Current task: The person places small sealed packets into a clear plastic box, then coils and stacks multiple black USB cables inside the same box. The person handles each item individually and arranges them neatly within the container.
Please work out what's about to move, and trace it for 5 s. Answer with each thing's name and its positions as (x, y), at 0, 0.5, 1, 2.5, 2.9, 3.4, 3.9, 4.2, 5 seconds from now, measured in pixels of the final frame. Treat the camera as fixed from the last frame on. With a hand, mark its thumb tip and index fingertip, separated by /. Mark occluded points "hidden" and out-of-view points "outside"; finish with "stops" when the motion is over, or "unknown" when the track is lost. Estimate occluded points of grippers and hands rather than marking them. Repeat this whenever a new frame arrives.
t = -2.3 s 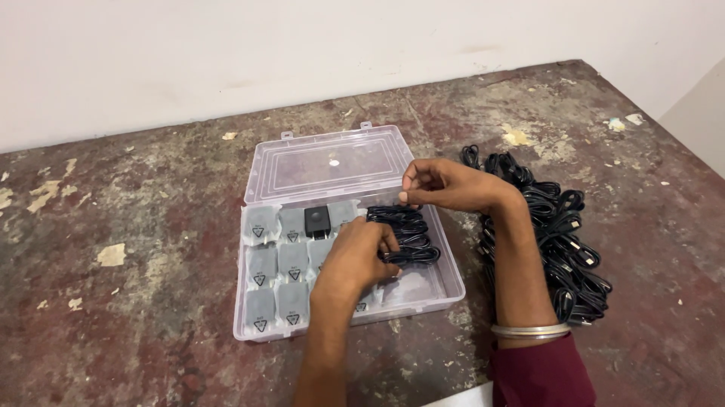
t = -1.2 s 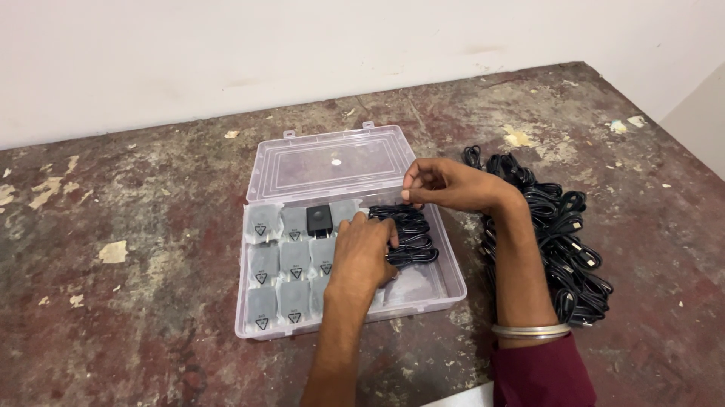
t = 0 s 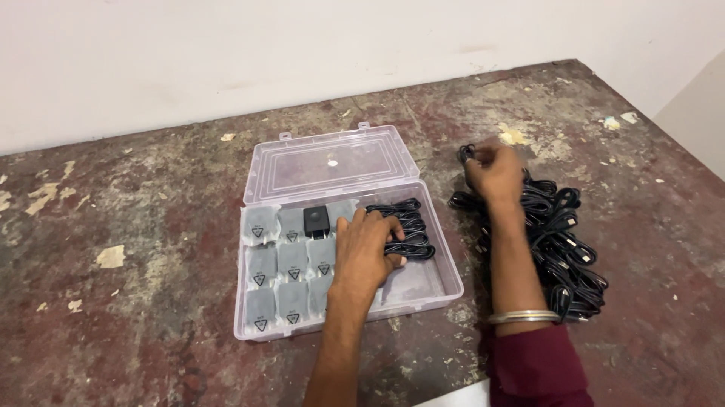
coiled black USB cable: (468, 159) (465, 161) (451, 167) (411, 136) (396, 182) (380, 191) (365, 183) (370, 180) (390, 208)
left hand: (406, 264)/(400, 237) (406, 264)/(399, 237) (404, 266)/(396, 238) (403, 237)/(390, 204) (363, 200)/(367, 175) (379, 201)/(374, 170) (365, 188)/(357, 162) (372, 186)/(358, 168) (390, 219)/(382, 196)
right hand: (469, 160)/(477, 149) (459, 168)/(472, 156) (452, 180)/(456, 166) (420, 127)/(439, 99) (397, 158)/(404, 120) (380, 173)/(378, 145) (378, 180)/(374, 154) (374, 211)/(372, 160) (399, 224)/(389, 206)

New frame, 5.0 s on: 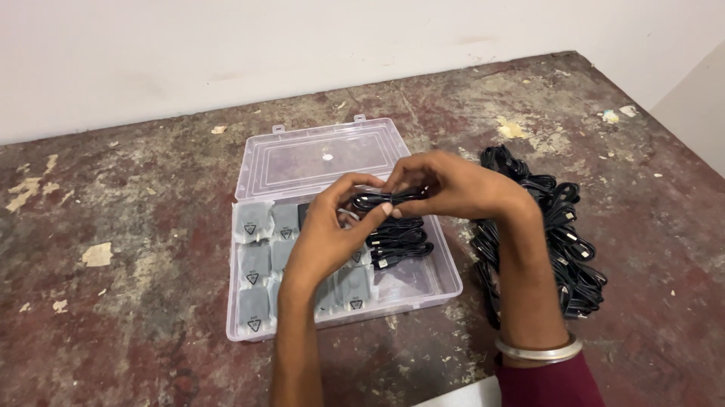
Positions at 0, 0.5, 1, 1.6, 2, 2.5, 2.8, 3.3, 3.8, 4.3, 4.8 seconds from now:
coiled black USB cable: (389, 199) (398, 224) (403, 238) (407, 246) (409, 256) (413, 265) (413, 265) (412, 265) (415, 263) (413, 259) (411, 253)
left hand: (388, 212)/(380, 187) (392, 237)/(388, 210) (395, 257)/(396, 225) (392, 271)/(399, 245) (397, 277)/(397, 254) (397, 280)/(398, 261) (396, 280)/(398, 261) (391, 275)/(394, 260) (410, 276)/(405, 256) (409, 272)/(407, 246) (405, 266)/(405, 243)
right hand: (397, 216)/(387, 198) (414, 243)/(403, 229) (418, 253)/(410, 239) (406, 222)/(396, 193) (401, 217)/(398, 192) (402, 213)/(397, 189) (400, 213)/(398, 188) (399, 212)/(397, 189) (403, 210)/(399, 185) (402, 206)/(399, 183) (434, 162)/(433, 149)

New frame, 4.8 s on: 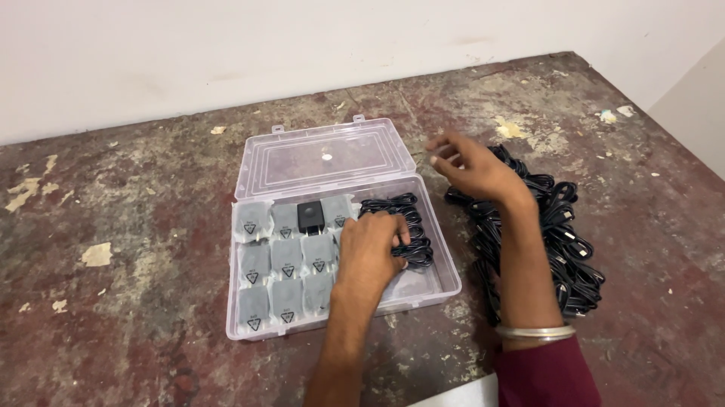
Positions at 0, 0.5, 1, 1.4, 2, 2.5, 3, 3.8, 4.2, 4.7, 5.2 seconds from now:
coiled black USB cable: (464, 199) (462, 196) (454, 177) (449, 165) (440, 156) (436, 166) (416, 213) (413, 229) (409, 233) (406, 239) (411, 256)
left hand: (404, 266)/(404, 244) (404, 264)/(400, 238) (404, 263)/(400, 233) (404, 264)/(399, 231) (402, 264)/(400, 233) (402, 267)/(392, 239) (401, 270)/(391, 239) (403, 273)/(385, 234) (402, 263)/(386, 221) (397, 256)/(394, 215) (389, 276)/(390, 252)
right hand: (433, 162)/(432, 149) (455, 210)/(452, 183) (442, 190)/(445, 166) (444, 150)/(445, 133) (438, 132)/(422, 115) (420, 168)/(405, 137) (415, 225)/(403, 216) (410, 239)/(389, 224) (411, 241)/(389, 225) (406, 240)/(403, 214) (398, 236)/(406, 218)

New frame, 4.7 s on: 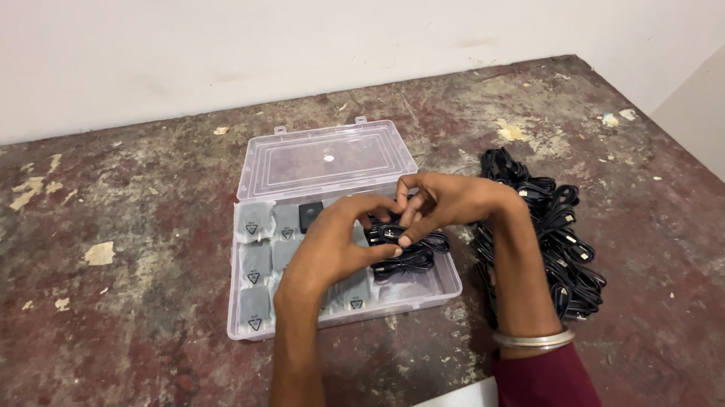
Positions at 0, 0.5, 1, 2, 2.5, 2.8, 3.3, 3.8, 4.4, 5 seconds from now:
coiled black USB cable: (408, 239) (413, 256) (412, 282) (416, 281) (418, 278) (416, 274) (417, 274) (414, 280) (416, 278) (416, 275)
left hand: (399, 256)/(397, 215) (390, 275)/(392, 252) (392, 294)/(389, 276) (406, 265)/(403, 259) (409, 290)/(406, 262) (404, 281)/(401, 255) (408, 281)/(403, 256) (406, 263)/(408, 255) (414, 296)/(408, 254) (413, 296)/(408, 255)
right hand: (408, 240)/(405, 214) (400, 236)/(408, 218) (396, 217)/(394, 210) (395, 212)/(396, 212) (394, 211)/(395, 210) (394, 205)/(397, 204) (462, 145)/(470, 146) (468, 164)/(479, 162) (505, 170)/(506, 149) (477, 178)/(494, 155)

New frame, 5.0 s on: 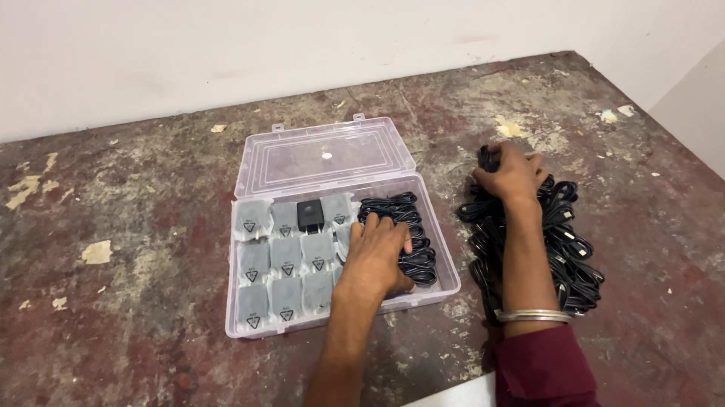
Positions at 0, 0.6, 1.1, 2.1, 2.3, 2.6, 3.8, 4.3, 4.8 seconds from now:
coiled black USB cable: (489, 162) (465, 152) (416, 169) (395, 195) (396, 188) (386, 186) (394, 212) (401, 229) (408, 269)
left hand: (411, 294)/(406, 252) (418, 275)/(406, 246) (412, 225)/(399, 189) (404, 202)/(391, 180) (405, 199)/(390, 181) (405, 193)/(388, 179) (392, 227)/(393, 195) (395, 246)/(395, 220) (395, 288)/(393, 265)
right hand: (474, 176)/(491, 152) (472, 155)/(482, 140) (430, 163)/(428, 142) (410, 160)/(399, 154) (410, 163)/(398, 154) (410, 189)/(390, 166) (413, 222)/(400, 208) (414, 217)/(408, 205) (408, 199)/(408, 199)

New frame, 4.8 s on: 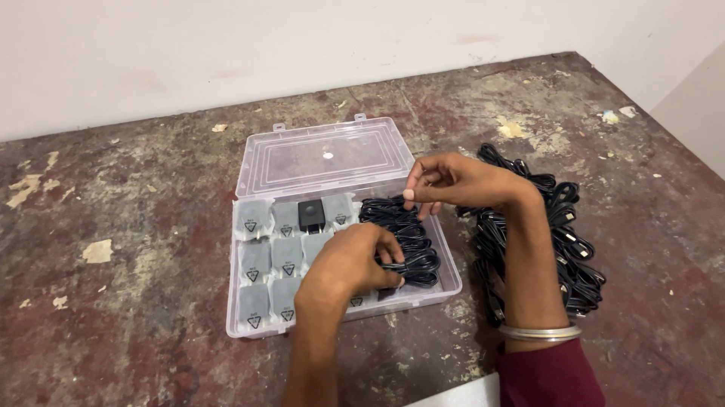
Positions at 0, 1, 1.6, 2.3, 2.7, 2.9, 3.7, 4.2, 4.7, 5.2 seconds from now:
coiled black USB cable: (409, 268) (418, 286) (411, 289) stops
coiled black USB cable: (477, 207) (477, 207) (477, 207) (477, 207) (477, 207) (477, 207) (476, 206) (458, 186) (444, 163) (434, 145)
left hand: (396, 287)/(394, 264) (411, 296)/(403, 284) (407, 276)/(404, 260) (400, 258)/(402, 254) (404, 254)/(404, 237) (404, 256)/(404, 240) (403, 260)/(400, 244) (404, 262)/(403, 240) (400, 253)/(406, 231) (410, 219)/(391, 198)
right hand: (409, 198)/(409, 198) (410, 193)/(416, 197) (415, 184)/(427, 191) (425, 173)/(430, 177) (446, 174)/(453, 163) (454, 198)/(457, 176) (449, 182)/(445, 164) (445, 164)/(447, 149) (449, 140)/(453, 122) (446, 116)/(456, 101)

